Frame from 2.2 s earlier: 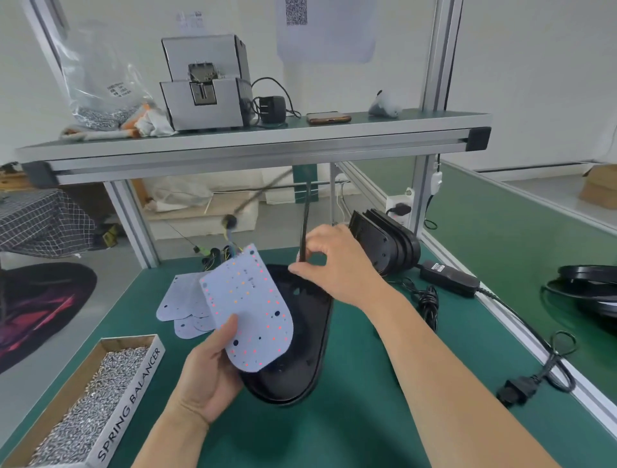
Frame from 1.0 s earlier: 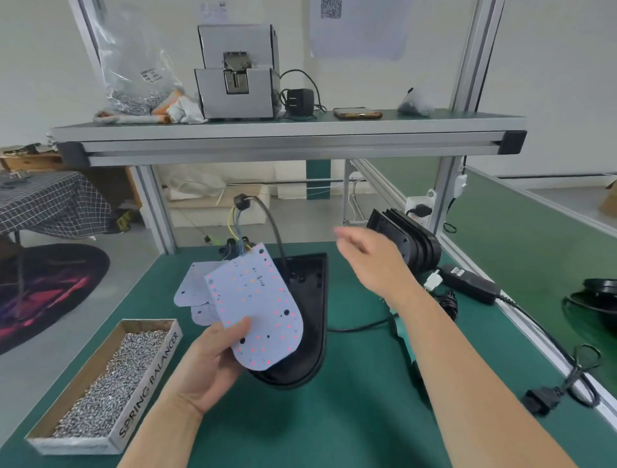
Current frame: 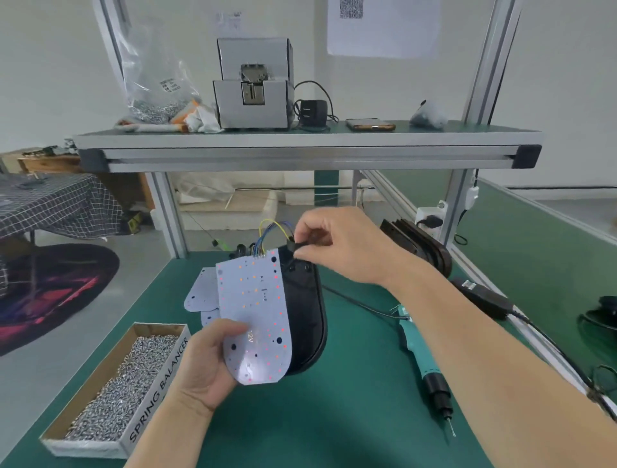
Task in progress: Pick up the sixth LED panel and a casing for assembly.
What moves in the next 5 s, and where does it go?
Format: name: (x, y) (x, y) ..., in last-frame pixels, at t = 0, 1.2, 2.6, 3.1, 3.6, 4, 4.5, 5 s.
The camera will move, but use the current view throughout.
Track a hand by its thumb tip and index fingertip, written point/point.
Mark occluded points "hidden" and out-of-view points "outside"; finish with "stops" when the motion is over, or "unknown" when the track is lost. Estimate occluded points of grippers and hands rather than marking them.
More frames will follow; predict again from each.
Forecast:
white LED panel with cable: (254, 317) (304, 343) (299, 347) (310, 356) (322, 368) (315, 359) (315, 388) (326, 406)
black plastic casing: (291, 311) (335, 321) (332, 342) (332, 351) (327, 368) (318, 357) (317, 386) (328, 406)
left hand: (249, 328)/(265, 304) (292, 345)/(313, 309) (292, 336)/(304, 328) (296, 323)/(311, 331) (289, 335)/(302, 316) (279, 331)/(276, 309) (290, 365)/(302, 351) (312, 358)/(311, 342)
right hand: (299, 253)/(301, 248) (330, 276)/(340, 261) (328, 288)/(326, 312) (330, 315)/(346, 297) (336, 316)/(356, 311) (330, 308)/(346, 305) (376, 293)/(335, 294) (324, 348)/(349, 372)

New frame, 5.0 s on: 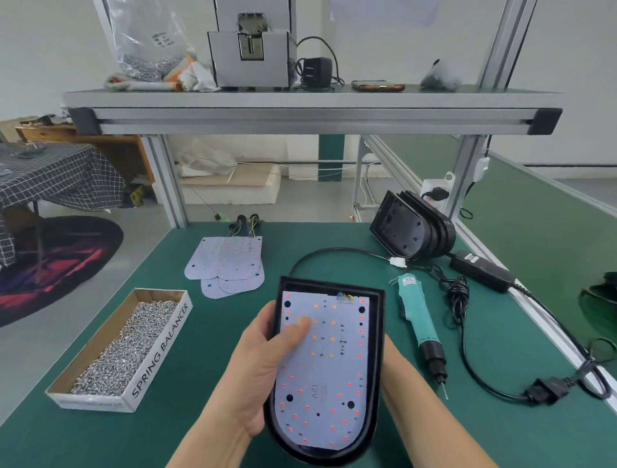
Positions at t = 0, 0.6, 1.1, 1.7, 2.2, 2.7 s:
white LED panel with cable: (322, 369) (305, 353) (308, 355) (317, 347) hidden hidden
black plastic casing: (325, 369) (307, 352) (309, 355) (315, 347) (285, 337) (280, 364)
left hand: (309, 321)/(310, 308) (289, 298)/(292, 302) (303, 310)/(296, 287) (307, 293)/(302, 274) (242, 320)/(279, 302) (281, 304)/(280, 328)
right hand: (322, 314)/(346, 337) (359, 276)/(326, 283) (335, 298)/(334, 298) (334, 316)/(322, 303) (319, 298)/(341, 321) (282, 300)/(300, 322)

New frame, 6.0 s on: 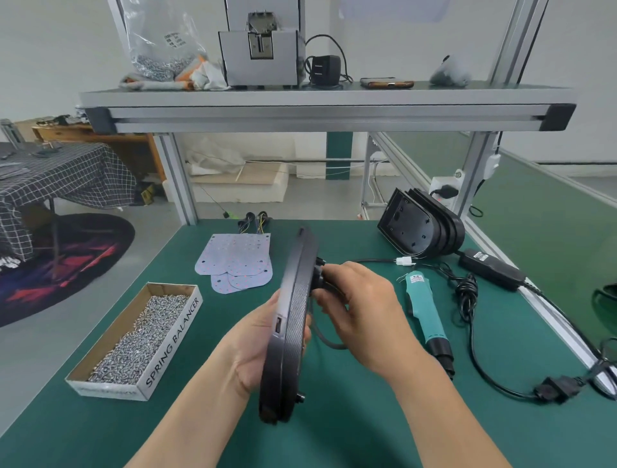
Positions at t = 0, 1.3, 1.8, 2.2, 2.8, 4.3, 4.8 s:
black plastic casing: (289, 324) (344, 350) (335, 343) stops
left hand: (304, 308)/(305, 312) (335, 308)/(328, 283) (316, 309)/(306, 297) (249, 302)/(250, 323) (143, 329)/(151, 333) (137, 324)/(134, 332) (135, 334)/(132, 335)
right hand: (318, 288)/(317, 279) (351, 312)/(341, 304) (351, 329)/(371, 338) (351, 332)/(374, 336) (351, 332)/(367, 337) stops

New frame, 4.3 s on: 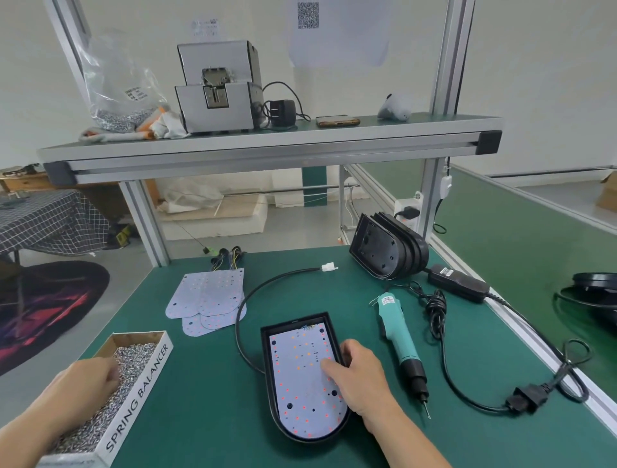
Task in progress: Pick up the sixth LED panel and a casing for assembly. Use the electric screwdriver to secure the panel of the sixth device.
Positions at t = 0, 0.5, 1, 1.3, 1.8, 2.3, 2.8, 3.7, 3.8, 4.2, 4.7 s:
teal electric screwdriver: (402, 344) (402, 344) (402, 344) (402, 344) (402, 344) (402, 344) (402, 344) (407, 316) (409, 316) (396, 293) (401, 284)
left hand: (101, 381)/(98, 390) (100, 391)/(96, 393) (100, 395)/(96, 400) (110, 386)/(102, 393) (125, 375)/(149, 366) (115, 362)/(127, 362) (294, 330)/(295, 341) (323, 359)/(328, 349) stops
right hand: (326, 362)/(343, 365) (326, 362)/(341, 365) (327, 362)/(341, 365) (329, 365)/(345, 370) (327, 364)/(335, 367) (325, 363)/(332, 365) (325, 362)/(335, 362) (383, 309)/(389, 305) (405, 282)/(384, 290) (384, 264)/(388, 266) (379, 258)/(389, 270)

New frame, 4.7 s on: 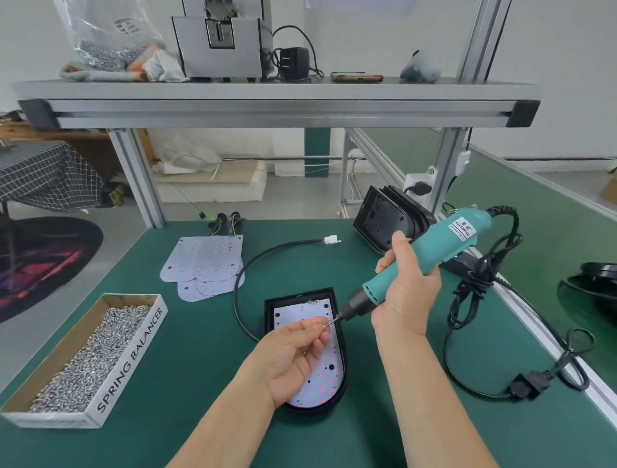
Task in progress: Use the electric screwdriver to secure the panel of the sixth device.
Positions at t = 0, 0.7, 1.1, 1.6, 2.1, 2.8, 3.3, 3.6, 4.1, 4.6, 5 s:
teal electric screwdriver: (416, 262) (416, 265) (420, 267) (423, 276) (421, 249) (382, 243) (374, 243) (365, 241) (371, 243) (410, 256) (428, 306)
small silver screw: (325, 326) (324, 324) (326, 321) (329, 323) (329, 310) hidden hidden hidden hidden hidden hidden
left hand: (323, 333)/(328, 327) (322, 332)/(327, 325) (322, 329)/(325, 322) (327, 329)/(326, 311) (325, 317)/(322, 303) (324, 326)/(315, 332) (324, 325)/(314, 331) (323, 326)/(314, 332) (325, 325)/(317, 331) (330, 329)/(319, 332) (305, 322)/(303, 319)
right hand: (393, 233)/(403, 247) (393, 236)/(400, 250) (397, 239)/(403, 255) (408, 248)/(417, 257) (400, 223)/(408, 240) (355, 227)/(364, 245) (348, 228)/(359, 249) (339, 229)/(350, 249) (344, 231)/(354, 246) (382, 229)/(384, 244) (425, 272)/(427, 281)

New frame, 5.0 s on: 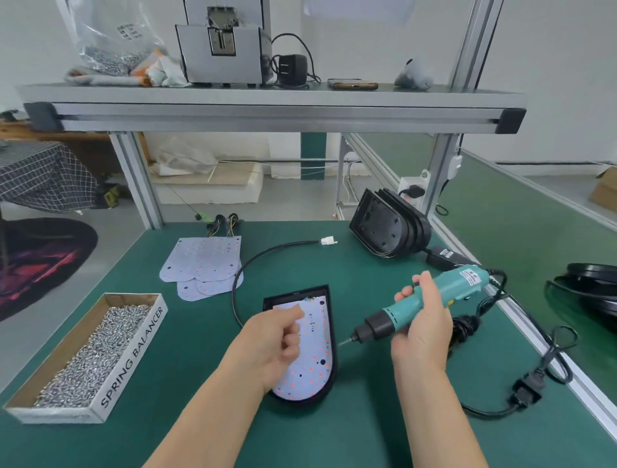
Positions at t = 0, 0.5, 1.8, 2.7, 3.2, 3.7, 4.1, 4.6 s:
teal electric screwdriver: (420, 303) (410, 309) (413, 305) (414, 306) (398, 291) (371, 288) (366, 292) (357, 288)
small silver screw: hidden hidden (319, 346) (324, 344) (313, 361) (313, 374) stops
left hand: (303, 320)/(301, 316) (298, 351)/(310, 337) (312, 357)/(317, 351) (321, 350)/(323, 343) (283, 338)/(250, 353) (304, 349)/(293, 349) (301, 347)/(298, 345) (302, 346)/(298, 341)
right hand: (418, 271)/(419, 279) (402, 279)/(407, 287) (407, 275)/(410, 287) (410, 277)/(412, 286) (376, 267)/(382, 277) (343, 274)/(348, 286) (339, 277)/(344, 289) (327, 277)/(340, 298)

